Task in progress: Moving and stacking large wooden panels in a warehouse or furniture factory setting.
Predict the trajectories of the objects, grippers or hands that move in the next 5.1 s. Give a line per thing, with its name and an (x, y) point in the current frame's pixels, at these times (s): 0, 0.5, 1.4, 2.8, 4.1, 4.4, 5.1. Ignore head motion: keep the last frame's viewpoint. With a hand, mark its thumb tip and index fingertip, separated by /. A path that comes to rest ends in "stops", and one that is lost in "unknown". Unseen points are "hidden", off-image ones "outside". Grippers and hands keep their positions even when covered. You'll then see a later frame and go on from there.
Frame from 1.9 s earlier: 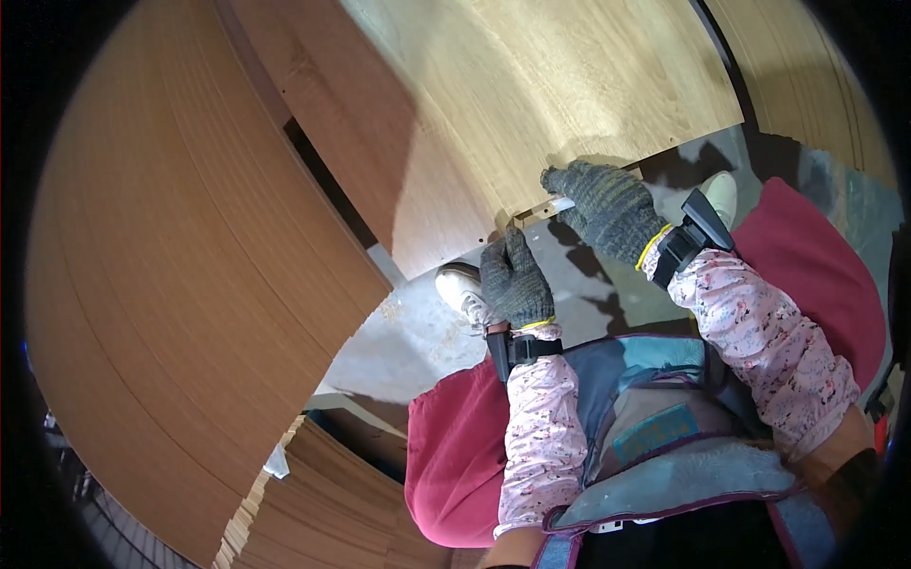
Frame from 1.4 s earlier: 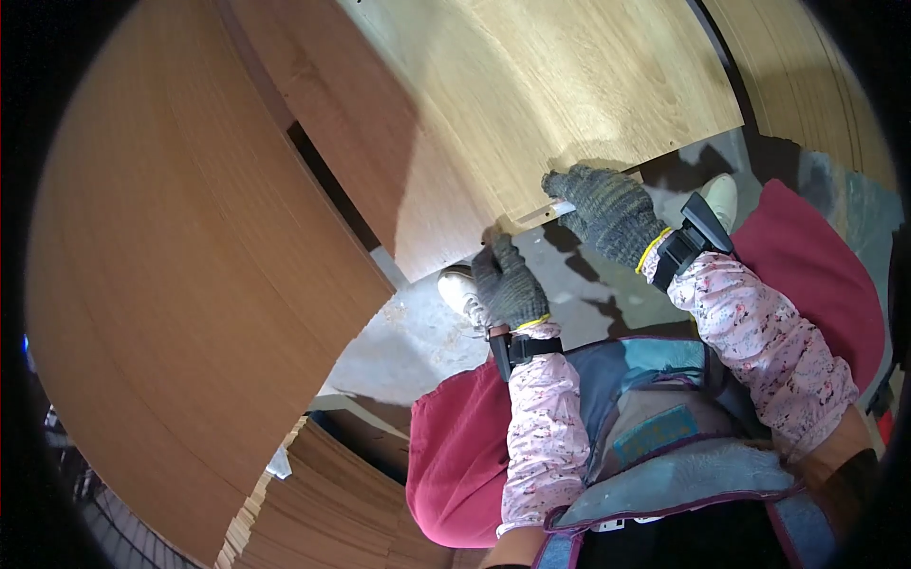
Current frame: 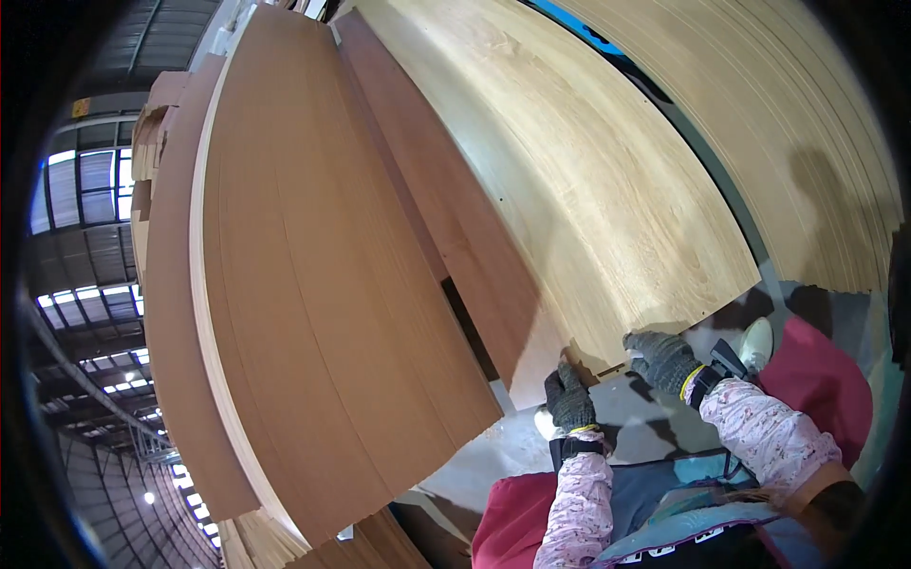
long light wood panel: (584, 164) (571, 187) (568, 164) (540, 122) (374, 198) (387, 215) (435, 186)
small white hand tool: (633, 354) (650, 337) (651, 350) (750, 287) hidden hidden (620, 361)
small tan stick: hidden (520, 281) (517, 276) hidden hidden hidden (449, 444)
left hand: (562, 365)/(567, 375) (531, 280)/(522, 274) (526, 280)/(521, 280) (577, 361)/(539, 356) (494, 427)/(478, 431) (496, 433)/(479, 434) (471, 437)/(448, 431)
right hand: (633, 363)/(628, 342) (650, 343)/(648, 320) (650, 352)/(649, 332) (742, 287)/(737, 291) (552, 400)/(539, 409) (500, 428)/(510, 407) (584, 362)/(587, 353)

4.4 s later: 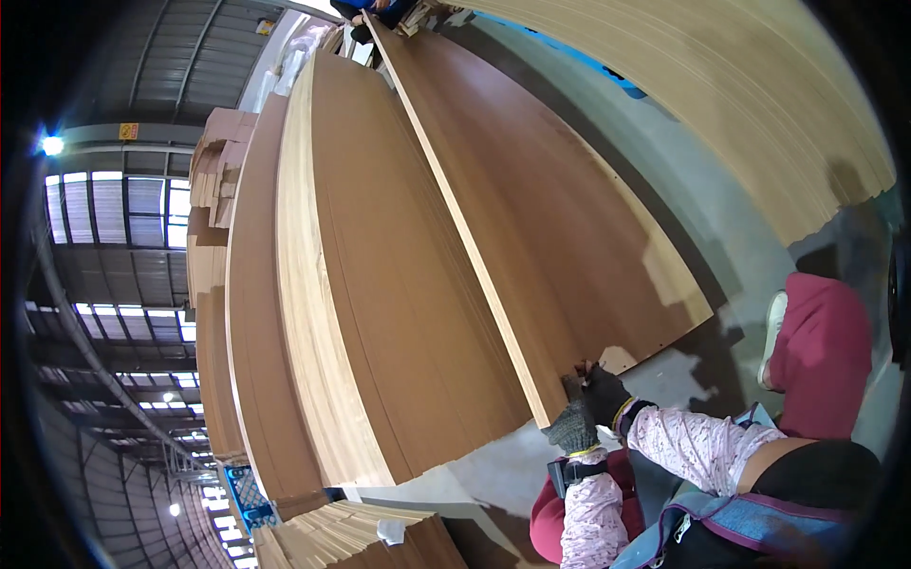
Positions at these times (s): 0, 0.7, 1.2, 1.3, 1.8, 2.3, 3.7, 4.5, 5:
long light wood panel: (470, 206) (507, 178) (517, 139) (513, 130) (537, 102) (555, 109) (557, 56) (601, 47) (586, 64)
small white hand tool: hidden (665, 319) (682, 287) (686, 285) (715, 247) (770, 294) hidden (783, 284) (803, 254)
small tan stick: hidden (526, 390) (526, 377) (524, 377) (499, 353) (526, 359) hidden (600, 335) (590, 336)
left hand: (568, 373)/(550, 389) (546, 377)/(524, 381) (550, 368)/(546, 363) (553, 367)/(548, 362) (533, 357)/(501, 343) (550, 366)/(531, 331) (637, 351)/(614, 308) (632, 354)/(612, 310) (610, 356)/(615, 343)
right hand: (568, 388)/(575, 372) (635, 322)/(636, 317) (664, 288)/(663, 273) (669, 286)/(669, 268) (698, 260)/(702, 237) (768, 304)/(763, 291) (781, 266)/(802, 240) (790, 280)/(801, 265) (802, 252)/(812, 228)

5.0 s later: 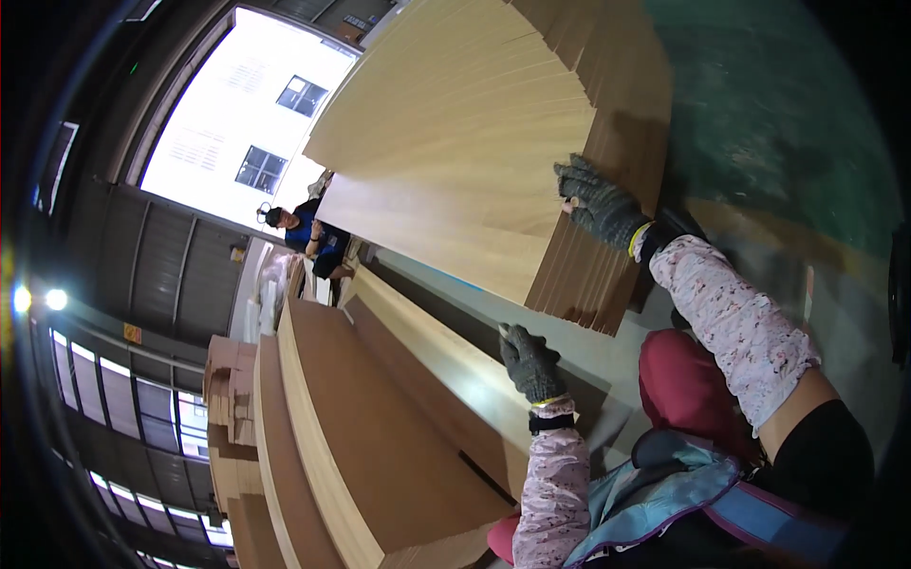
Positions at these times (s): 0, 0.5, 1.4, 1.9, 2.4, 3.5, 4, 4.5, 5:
long light wood panel: (455, 213) (462, 230) (546, 269) stops
long light wood panel: (434, 370) (434, 370) (434, 370) (434, 370) (399, 396) (331, 417) (362, 432) (376, 426) (374, 426)
small white hand tool: (572, 203) (560, 264) (626, 384) (632, 382) (624, 384) hidden hidden hidden hidden
small tan stick: (504, 329) (555, 456) (600, 474) hidden hidden hidden hidden (450, 502) (443, 503)
left hand: (518, 330)/(526, 330) (564, 448)/(575, 454) (607, 476)/(601, 472) (554, 474)/(553, 473) (529, 485)/(536, 492) (500, 474)/(496, 471) (457, 507)/(454, 499) stops
right hand: (569, 203)/(564, 190) (559, 264)/(553, 245) (619, 394)/(625, 387) (628, 383)/(627, 386) (612, 404)/(616, 399) (494, 478)/(488, 462) (482, 528)/(472, 520) (516, 502)/(511, 507) (518, 505)/(526, 490)

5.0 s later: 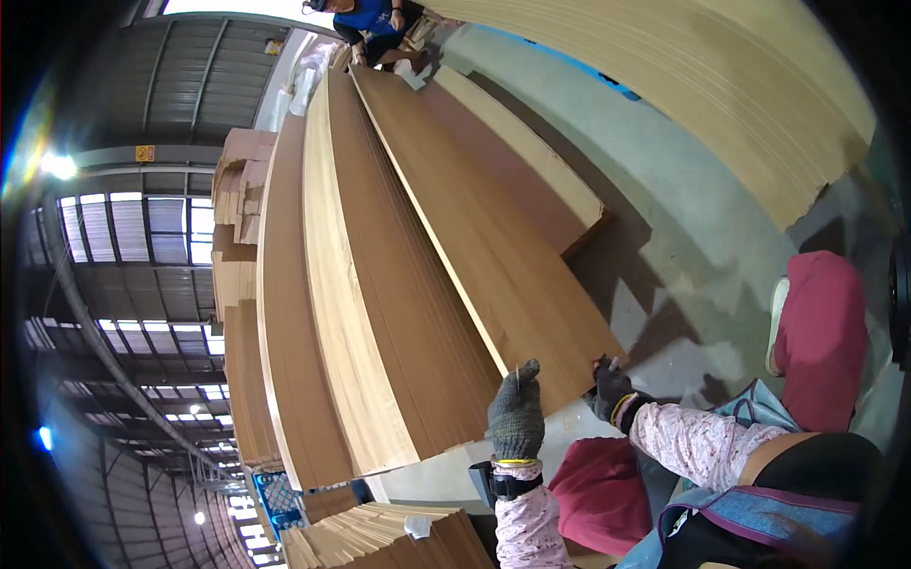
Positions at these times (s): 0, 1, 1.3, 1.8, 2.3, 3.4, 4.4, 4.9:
long light wood panel: (473, 235) (559, 181) (595, 268) (651, 184) (660, 158) (661, 146) (644, 136) (607, 125)
small white hand tool: hidden (639, 331) (674, 317) (721, 295) (747, 282) hidden hidden hidden
left hand: (531, 382)/(531, 369) (532, 378)/(522, 348) (562, 372)/(533, 342) (633, 280)/(633, 257) (580, 278)/(573, 254) (641, 272)/(623, 241) (653, 273)/(634, 242) (632, 294)/(624, 261)
right hand: (579, 383)/(591, 364) (632, 325)/(623, 310) (663, 317)/(658, 293) (715, 302)/(708, 286) (736, 287)/(742, 277) (724, 260)/(729, 248) (735, 258)/(738, 243) (738, 238)/(743, 219)

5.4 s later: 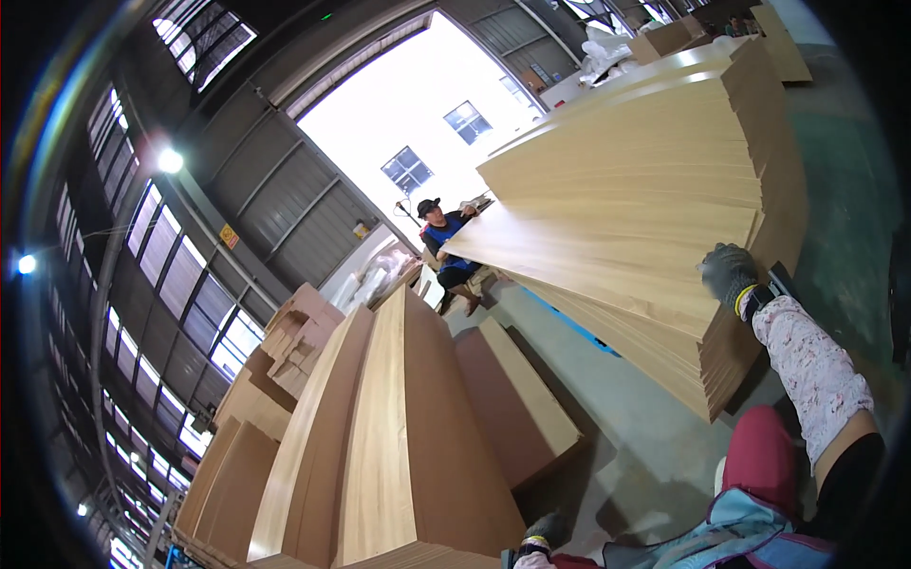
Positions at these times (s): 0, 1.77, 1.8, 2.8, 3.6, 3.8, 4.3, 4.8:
right hand: (705, 278)/(707, 266) (703, 261)/(710, 249) stops

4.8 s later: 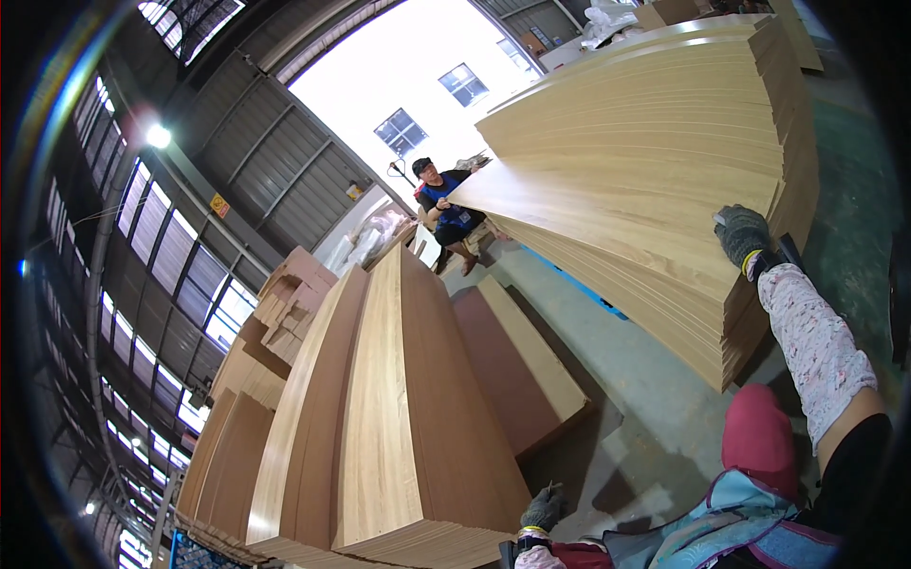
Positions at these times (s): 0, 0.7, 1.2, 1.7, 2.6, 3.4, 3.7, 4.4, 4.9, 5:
long light wood panel: (605, 216) (637, 203) (664, 190) (665, 196) (660, 204) (640, 197) stops
left hand: (559, 490)/(561, 487) (651, 367)/(649, 351) (676, 276)/(661, 261) (673, 270)/(658, 259) (673, 267)/(658, 261) (672, 475)/(676, 466) (692, 482)/(690, 474) (720, 431)/(722, 421) (705, 445)/(707, 433) (671, 483)/(671, 471)
right hand: (718, 228)/(724, 214) (711, 234)/(716, 228) (710, 236)/(715, 231) (715, 230)/(716, 212) (726, 217)/(727, 203) (713, 217)/(715, 204) (718, 225)/(721, 218) (715, 239)/(715, 231) (770, 441)/(767, 441) (750, 467)/(747, 467)

